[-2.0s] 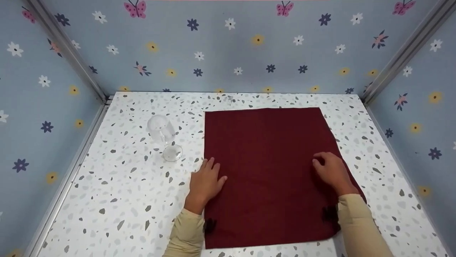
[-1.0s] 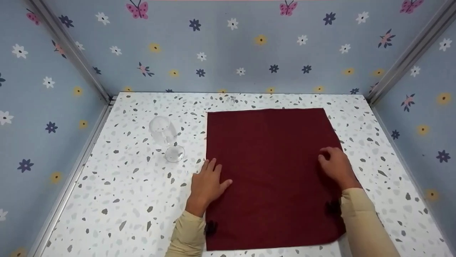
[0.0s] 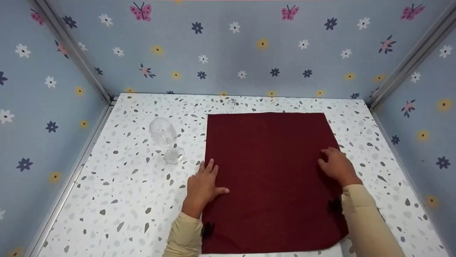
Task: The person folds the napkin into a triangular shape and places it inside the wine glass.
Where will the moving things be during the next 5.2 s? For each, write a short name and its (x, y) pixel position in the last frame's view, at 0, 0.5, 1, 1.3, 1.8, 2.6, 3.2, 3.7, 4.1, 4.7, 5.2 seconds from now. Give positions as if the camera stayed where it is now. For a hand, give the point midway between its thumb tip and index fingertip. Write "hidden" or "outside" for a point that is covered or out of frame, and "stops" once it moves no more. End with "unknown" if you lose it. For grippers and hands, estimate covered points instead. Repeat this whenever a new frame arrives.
right hand: (316, 152) (317, 155) (319, 153) (319, 148) (322, 142) (329, 135) (321, 132) (319, 134) (320, 130) stops

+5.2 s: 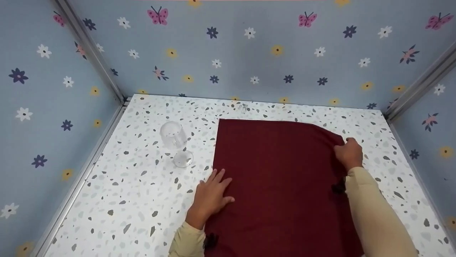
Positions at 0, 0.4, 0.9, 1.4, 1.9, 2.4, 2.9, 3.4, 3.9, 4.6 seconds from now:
right hand: (337, 139) (333, 137) (334, 134) (330, 134) (325, 132) (318, 134) (313, 138) (309, 141) (306, 143) (300, 145)

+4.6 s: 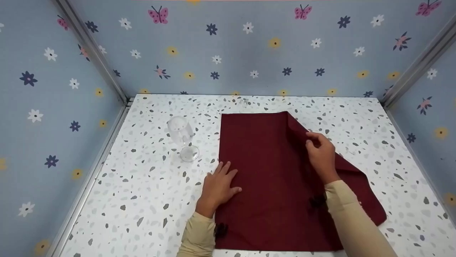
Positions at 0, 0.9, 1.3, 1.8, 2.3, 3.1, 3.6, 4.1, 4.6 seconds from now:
dark red cloth napkin: (286, 178) (285, 180) (285, 181) (285, 182) (284, 182) (283, 184) (282, 186) stops
right hand: (302, 134) (295, 141) (292, 144) (290, 146) (284, 151) (276, 160) (269, 166) (263, 170) (256, 176)

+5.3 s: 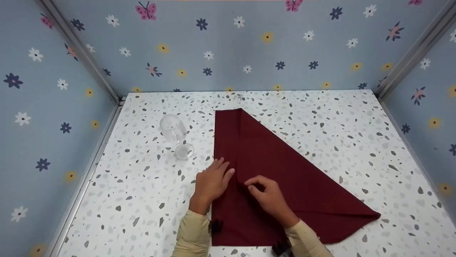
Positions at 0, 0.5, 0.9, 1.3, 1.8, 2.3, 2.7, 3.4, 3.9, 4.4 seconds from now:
dark red cloth napkin: (273, 186) (271, 187) (270, 189) (270, 190) (269, 191) (268, 192) (268, 193) stops
right hand: (241, 182) (234, 190) (230, 196) (229, 200) (225, 204) (219, 212) (216, 217) (215, 225) (213, 232) (211, 238)

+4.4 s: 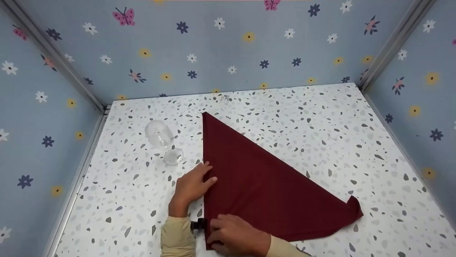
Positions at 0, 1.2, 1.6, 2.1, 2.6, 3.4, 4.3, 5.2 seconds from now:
dark red cloth napkin: (258, 196) (258, 196) (258, 196) (258, 196) (258, 196) (258, 196) (259, 195) (260, 185)
right hand: (204, 242) (203, 241) (212, 229) (225, 211) (236, 201) (253, 190) (267, 186) (270, 172)

